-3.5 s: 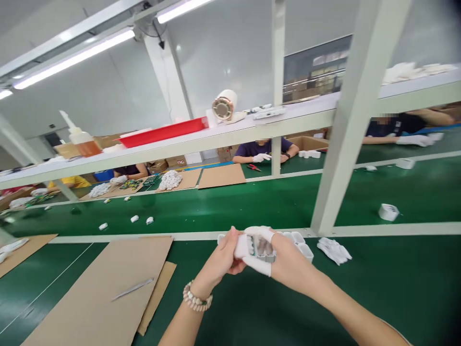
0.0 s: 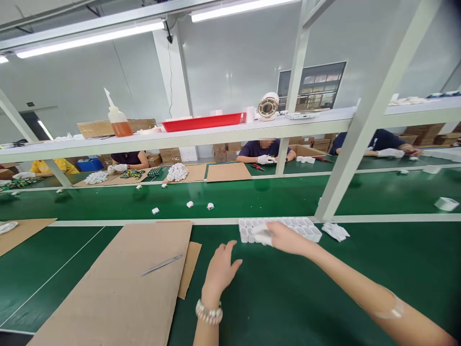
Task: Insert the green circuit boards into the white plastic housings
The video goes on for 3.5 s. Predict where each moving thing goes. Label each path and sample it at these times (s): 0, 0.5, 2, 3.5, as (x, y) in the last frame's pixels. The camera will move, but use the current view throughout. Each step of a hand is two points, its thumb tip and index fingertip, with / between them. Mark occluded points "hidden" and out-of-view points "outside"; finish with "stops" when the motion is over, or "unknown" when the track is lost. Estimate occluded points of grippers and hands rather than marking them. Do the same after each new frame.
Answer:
white plastic housing: (244, 235) (244, 235) (268, 220) (274, 230)
green circuit board with white cap: (210, 206) (220, 205) (296, 204) (303, 217)
left hand: (239, 258)/(238, 242) (242, 244)/(244, 231) (269, 213)/(274, 202) (291, 235)/(278, 219)
right hand: (259, 236)/(258, 237) (217, 205)/(217, 202) (293, 223)/(292, 202) (302, 231)/(288, 229)

